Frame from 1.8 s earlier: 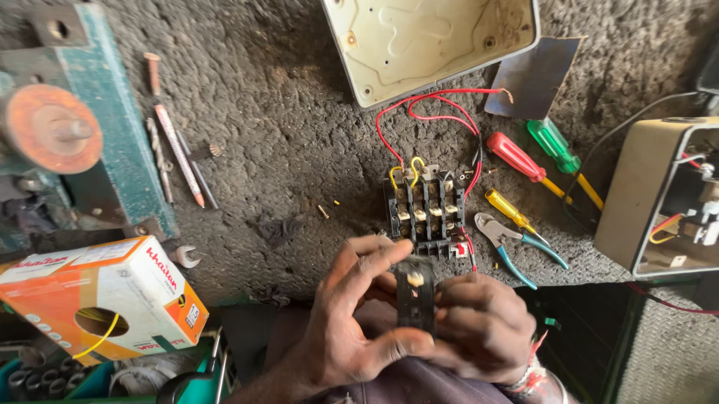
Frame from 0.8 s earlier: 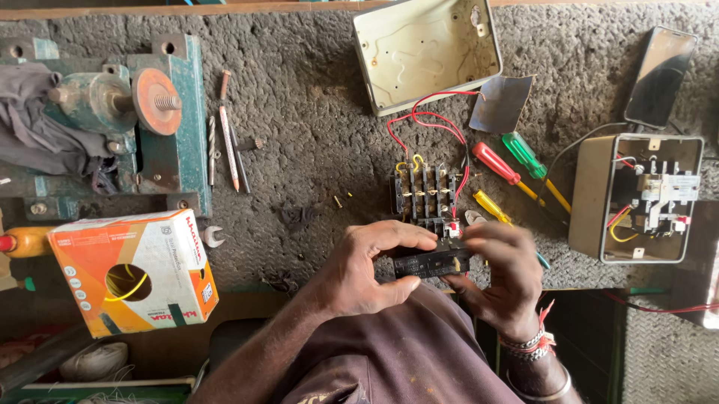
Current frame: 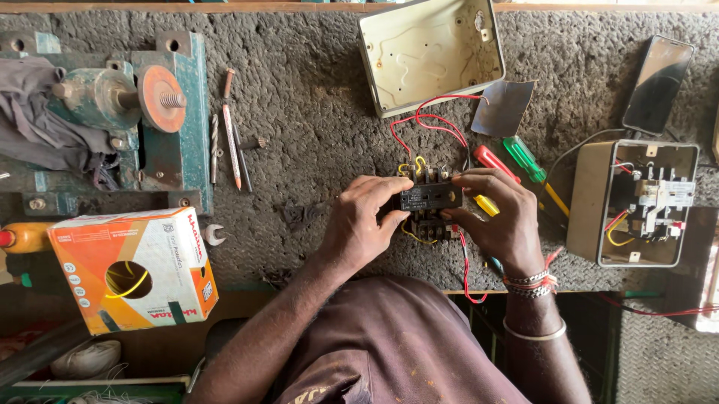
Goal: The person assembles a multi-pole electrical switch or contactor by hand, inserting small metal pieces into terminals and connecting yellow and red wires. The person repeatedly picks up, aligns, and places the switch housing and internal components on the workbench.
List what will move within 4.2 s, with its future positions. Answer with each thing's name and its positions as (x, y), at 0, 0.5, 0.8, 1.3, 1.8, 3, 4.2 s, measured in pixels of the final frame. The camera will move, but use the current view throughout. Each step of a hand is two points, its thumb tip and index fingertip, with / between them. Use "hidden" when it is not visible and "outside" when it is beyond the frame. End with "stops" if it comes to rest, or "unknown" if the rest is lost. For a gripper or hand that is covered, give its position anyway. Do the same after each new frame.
black ribbed contactor cover: (430, 198) (427, 197) (427, 197) (426, 202) (423, 211) stops
left hand: (408, 213)/(411, 180) (409, 211)/(406, 179) (407, 211)/(403, 181) (408, 217)/(407, 186) (409, 222)/(405, 189) (379, 231)/(396, 189) (379, 246)/(398, 205)
right hand: (444, 214)/(459, 180) (452, 209)/(455, 180) (453, 210)/(453, 183) (457, 211)/(453, 186) (450, 217)/(446, 188) (455, 216)/(454, 185) (461, 240)/(446, 213)

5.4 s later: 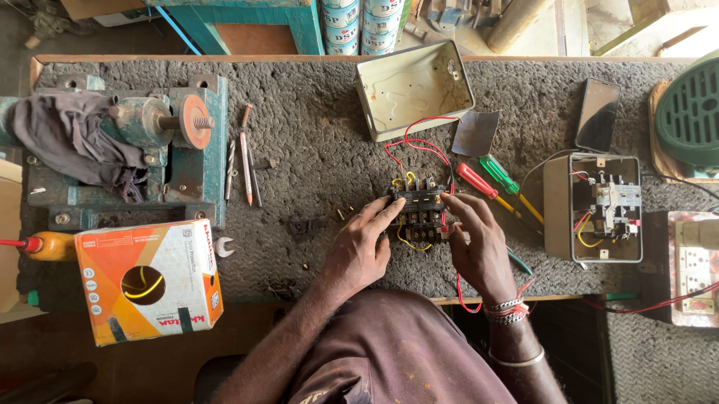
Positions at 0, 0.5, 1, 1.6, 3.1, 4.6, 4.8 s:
black ribbed contactor cover: (419, 201) (420, 200) (420, 201) (418, 202) (465, 180) (410, 201) (411, 200)
left hand: (384, 240)/(398, 196) (383, 231)/(399, 192) (383, 233)/(399, 195) (383, 236)/(399, 195) (423, 205)/(438, 201) (397, 214)/(401, 189) (396, 215)/(398, 191)
right hand: (457, 227)/(444, 195) (455, 228)/(442, 197) (460, 235)/(445, 202) (459, 241)/(446, 205) (454, 201)/(478, 151) (428, 217)/(419, 189) (427, 216)/(417, 188)

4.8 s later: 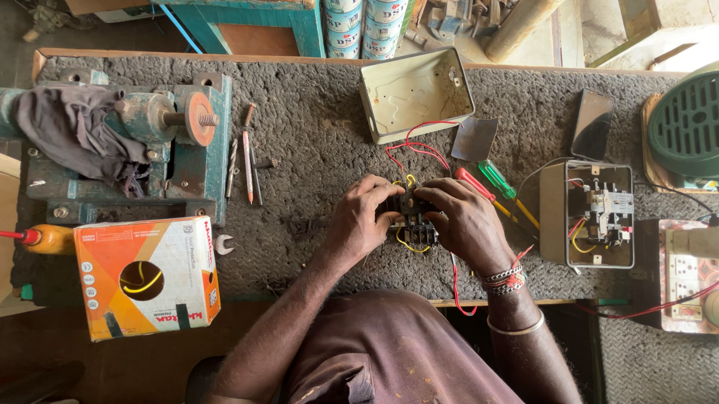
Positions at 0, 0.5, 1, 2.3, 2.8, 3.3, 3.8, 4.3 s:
black ribbed contactor cover: (411, 202) (410, 202) (409, 204) (403, 201) (409, 199) (396, 173) (409, 177) (411, 190)
left hand: (396, 216)/(399, 192) (393, 214)/(397, 191) (392, 213)/(398, 192) (389, 218)/(392, 180) (387, 216)/(383, 177) (373, 186)/(361, 167) (378, 175)/(373, 161) (389, 192)/(375, 175)
right hand: (427, 218)/(418, 190) (424, 218)/(416, 191) (424, 219)/(415, 192) (414, 214)/(407, 185) (419, 215)/(420, 179) (412, 185)/(424, 171) (425, 202)/(438, 187) (417, 208)/(437, 189)

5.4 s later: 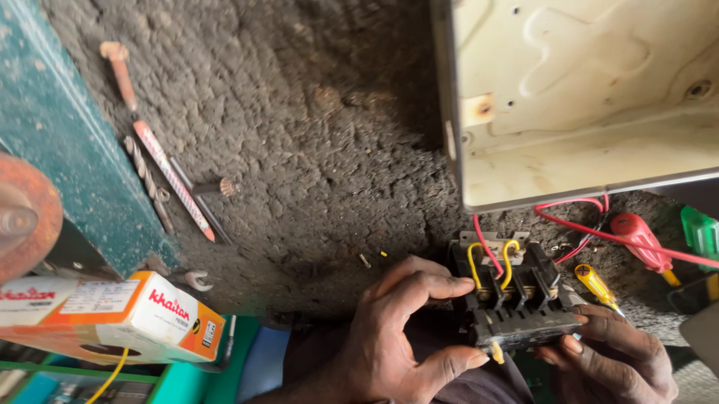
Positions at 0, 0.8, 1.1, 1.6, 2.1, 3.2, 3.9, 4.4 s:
black ribbed contactor cover: (528, 328) outside outside outside outside outside outside outside
left hand: (478, 359)/(459, 291) (457, 366)/(466, 340) (451, 359)/(468, 339) (448, 382)/(454, 363) outside outside outside outside
right hand: (543, 342)/(572, 336) outside/(561, 401) outside outside outside outside outside outside

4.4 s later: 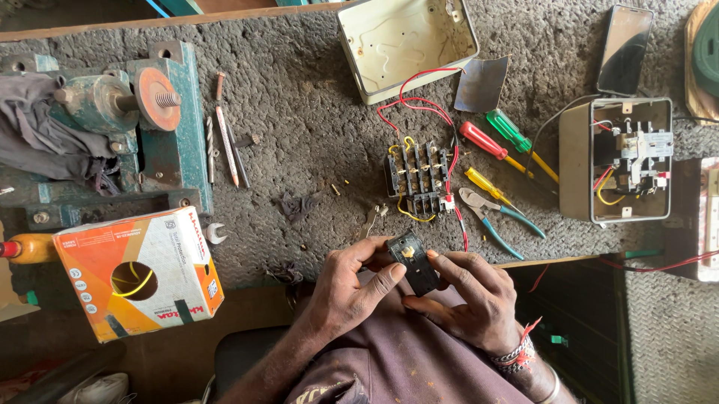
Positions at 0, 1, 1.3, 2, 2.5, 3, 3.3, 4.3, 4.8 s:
black ribbed contactor cover: (416, 263) (481, 262) (460, 264) (508, 221) (512, 225) (545, 237) (553, 235) (561, 241) (512, 230)
black contactor block with yellow wires: (418, 180) (418, 180) (418, 180) (418, 180) (418, 180) (444, 171) (436, 131) (414, 175) (414, 175)
red wire bundle: (433, 109) (433, 109) (433, 109) (418, 93) (443, 99) stops
left hand: (403, 269)/(400, 243) (385, 228)/(414, 216) (380, 183)/(439, 155) (403, 163)/(469, 159) (368, 165)/(434, 157) (423, 194)/(479, 158) (471, 168)/(421, 107) (419, 175)/(399, 157) (384, 202)/(391, 187)
right hand: (408, 303)/(431, 251) (474, 290)/(474, 241) (457, 286)/(455, 256) (492, 225)/(517, 198) (495, 231)/(518, 204) (525, 241)/(545, 209) (532, 239)/(551, 207) (537, 248)/(554, 210) (497, 242)/(514, 216)

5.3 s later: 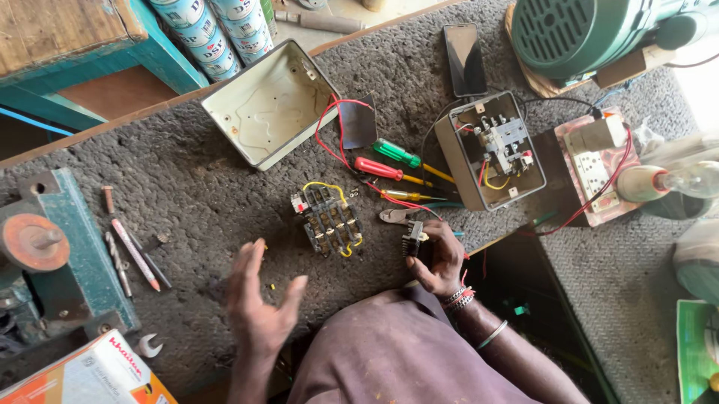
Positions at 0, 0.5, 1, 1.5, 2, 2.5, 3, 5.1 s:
black ribbed contactor cover: (413, 239) (401, 235) (404, 232) (409, 229) (404, 226) (399, 221) (400, 223) hidden
left hand: (304, 273)/(258, 239) (359, 242)/(270, 205) (362, 247)/(280, 208) (355, 258)/(283, 212) (352, 249)/(281, 201) (353, 238)/(266, 201) (363, 236)/(282, 192) unknown
right hand: (406, 254)/(415, 227) (387, 244)/(404, 217) (391, 241)/(406, 216) (394, 237)/(411, 208) (386, 231)/(403, 203) (381, 229)/(401, 206) (384, 229)/(404, 206) (441, 187)/(444, 165)

